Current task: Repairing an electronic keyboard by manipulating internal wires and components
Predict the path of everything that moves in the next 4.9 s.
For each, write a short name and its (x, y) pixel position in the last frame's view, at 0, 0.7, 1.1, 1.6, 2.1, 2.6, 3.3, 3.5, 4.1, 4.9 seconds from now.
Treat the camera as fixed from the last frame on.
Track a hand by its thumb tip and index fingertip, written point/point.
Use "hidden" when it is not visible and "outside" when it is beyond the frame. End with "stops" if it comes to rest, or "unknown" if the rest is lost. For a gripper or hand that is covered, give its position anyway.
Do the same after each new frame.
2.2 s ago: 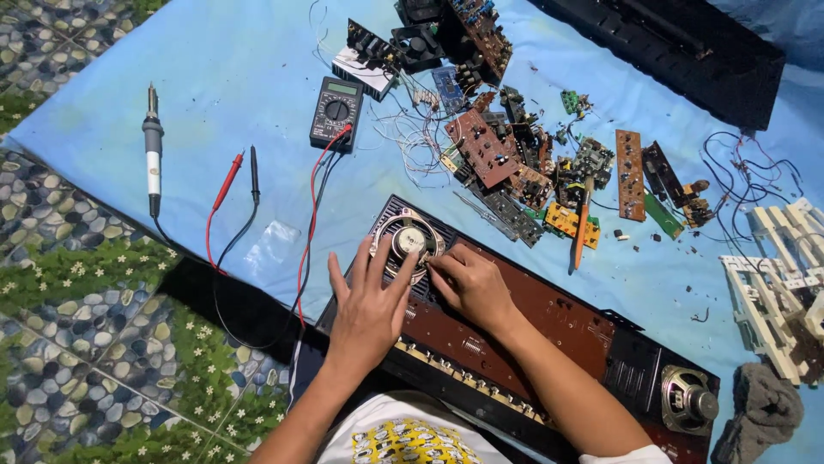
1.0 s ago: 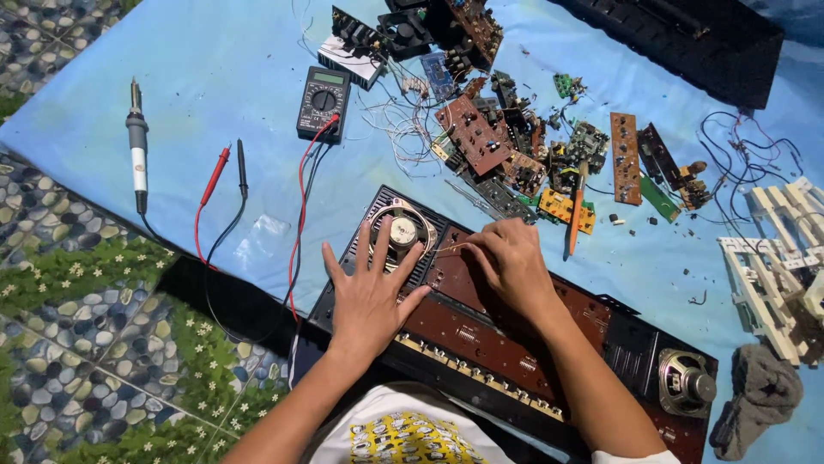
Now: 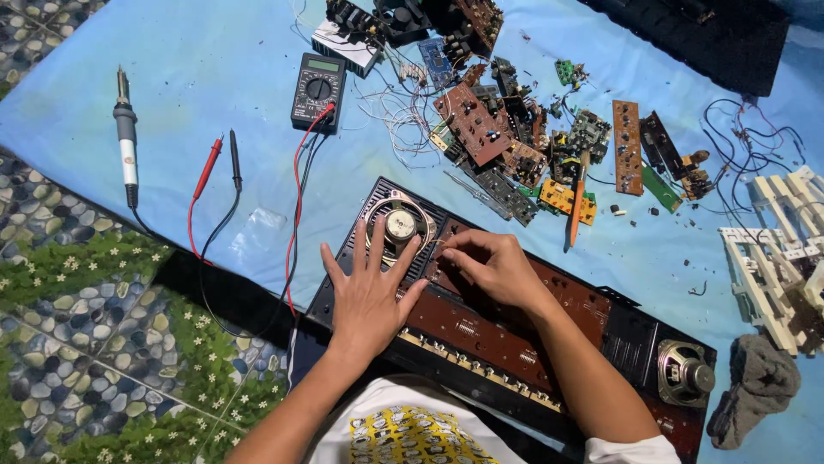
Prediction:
short thin orange wire: (436, 245) (432, 251) (430, 250) (429, 253) (433, 257) (428, 244) (424, 259) (425, 256) (457, 252) hidden
left hand: (424, 281)/(417, 240) (404, 273)/(417, 240) (404, 273)/(416, 241) (403, 274)/(414, 241) (402, 273)/(414, 241) (403, 275)/(413, 241) (405, 276)/(408, 246) stops
right hand: (448, 254)/(442, 249) (436, 268)/(432, 264) (433, 269)/(430, 261) (430, 274)/(429, 264) (427, 285)/(427, 276) (438, 256)/(434, 234) (432, 249)/(428, 243) (439, 260)/(433, 252) (466, 263)/(460, 254) (465, 170)/(456, 166)

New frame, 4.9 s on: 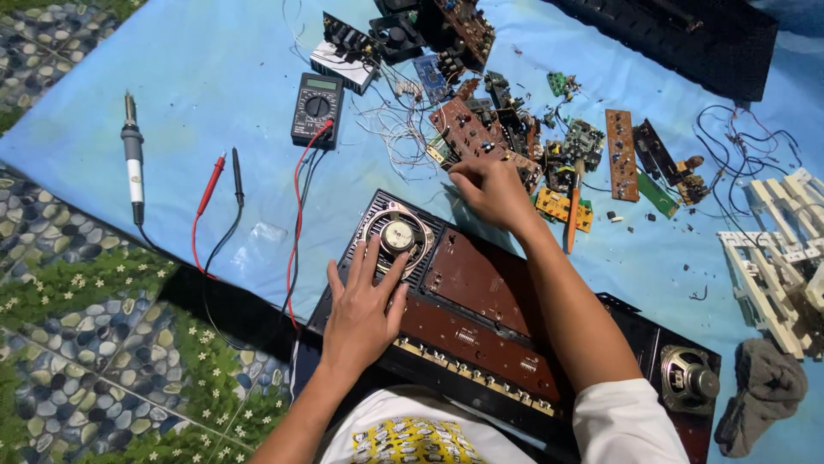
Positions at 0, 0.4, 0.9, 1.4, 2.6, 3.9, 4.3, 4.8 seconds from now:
short thin orange wire: hidden hidden hidden (421, 303) (441, 247) (430, 245) (412, 252) (418, 253)
left hand: (405, 286)/(406, 257) (404, 285)/(407, 256) (394, 284)/(379, 249) (406, 313)/(413, 294) (386, 280)/(389, 261) (385, 278)/(390, 267) stops
right hand: (457, 177)/(449, 173) (444, 181)/(439, 173) (457, 247)/(453, 242) (441, 311)/(430, 302) (454, 259)/(454, 254) (445, 260)/(445, 246) (417, 261)/(418, 252) (427, 256)/(427, 250)

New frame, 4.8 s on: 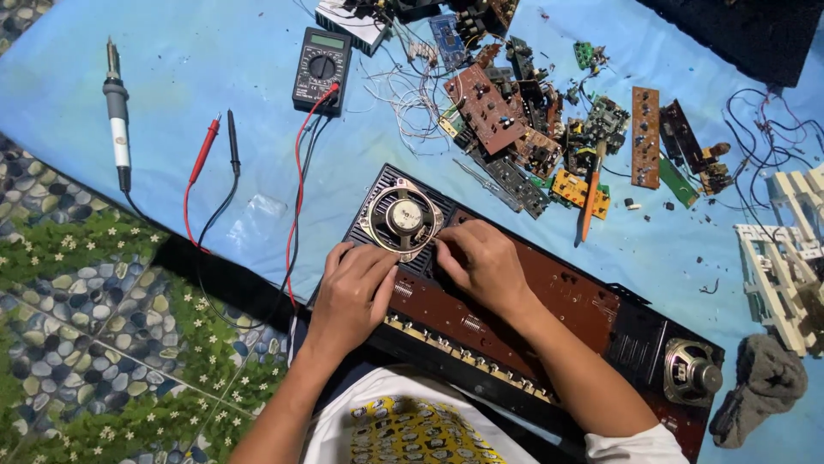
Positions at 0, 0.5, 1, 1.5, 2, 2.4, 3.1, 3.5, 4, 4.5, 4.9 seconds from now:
short thin orange wire: (431, 238) (432, 234) (431, 235) (425, 236) (428, 263) (428, 258) (430, 245) (438, 244) stops
left hand: (395, 267)/(401, 255) (395, 267)/(400, 255) (394, 268)/(401, 257) (395, 267)/(400, 246) (412, 277)/(417, 240) (411, 277)/(420, 236) stops
right hand: (441, 242)/(441, 236) (437, 240)/(438, 235) (438, 240)/(439, 236) (431, 242)/(432, 235) (440, 278)/(435, 266) (440, 275)/(437, 267) (440, 263)/(431, 247) (438, 274)/(433, 258) (442, 267)/(434, 248) (441, 270)/(435, 243) (436, 278)/(431, 250)

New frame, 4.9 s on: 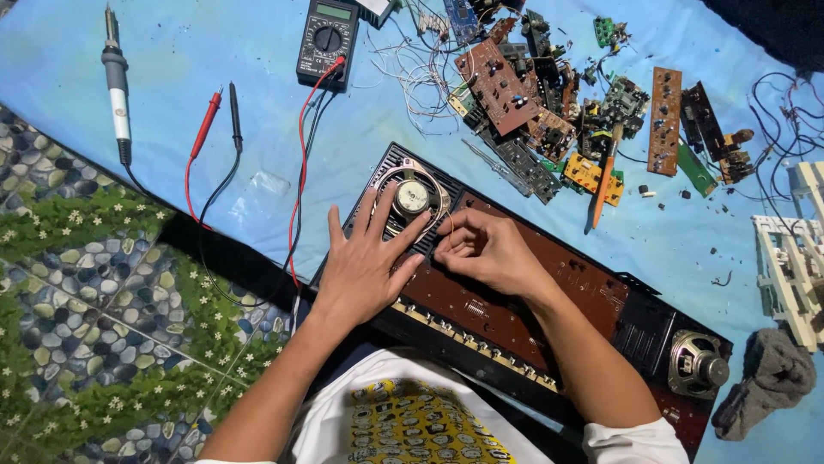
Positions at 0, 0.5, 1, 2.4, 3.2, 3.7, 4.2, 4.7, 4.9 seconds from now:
left hand: (420, 253)/(429, 213) (419, 254)/(427, 213) (408, 244)/(407, 211) (408, 242)/(409, 210) (409, 246)/(409, 215) (409, 246)/(410, 215) (431, 249)/(431, 207) (477, 181)/(481, 173) (418, 204)/(426, 197)
right hand: (445, 261)/(440, 233) (443, 262)/(441, 231) (454, 231)/(458, 197) (433, 97)/(433, 85) (432, 114)/(434, 107) (455, 98)/(452, 82) (514, 174)/(508, 170) (470, 79)/(471, 72) (468, 72)/(469, 62)

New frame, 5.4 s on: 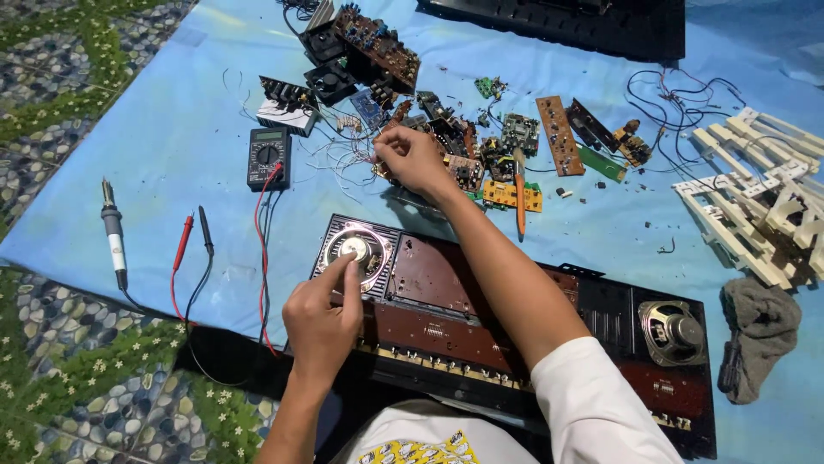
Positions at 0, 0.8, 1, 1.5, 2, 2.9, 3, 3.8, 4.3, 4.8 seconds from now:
longer thin yellow wire: (382, 157) (446, 312) (509, 358) (566, 388) (580, 394) (696, 389) (695, 389) (684, 390) (683, 391) (683, 405)
left hand: (351, 266)/(355, 256) (435, 323)/(437, 311) (486, 377)/(490, 367) (531, 391)/(536, 408) (553, 398)/(549, 396) (518, 369)/(518, 369) stops
right hand: (377, 147)/(376, 143) (456, 298)/(449, 293) (532, 325)/(526, 318) (569, 391)/(588, 378) (597, 400)/(603, 389) (715, 381)/(723, 383) (713, 381)/(721, 385) (701, 384)/(709, 386) stops

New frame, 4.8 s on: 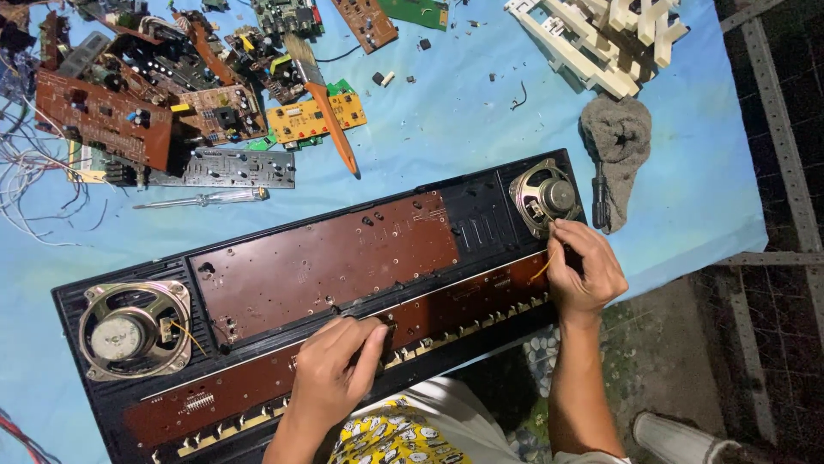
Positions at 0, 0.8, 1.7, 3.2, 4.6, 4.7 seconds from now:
longer thin yellow wire: (548, 256) (543, 255) (544, 227) (433, 311) (419, 346) (419, 344)
left hand: (380, 331)/(380, 333) (379, 332)/(381, 334) (380, 335)/(382, 335) (370, 321)/(372, 347) (403, 361)/(408, 345) (409, 358)/(408, 355)
right hand: (556, 229)/(561, 232) (547, 232)/(551, 234) (548, 226)/(553, 217) (477, 283)/(479, 271) (423, 367)/(430, 359) (428, 371)/(431, 368)

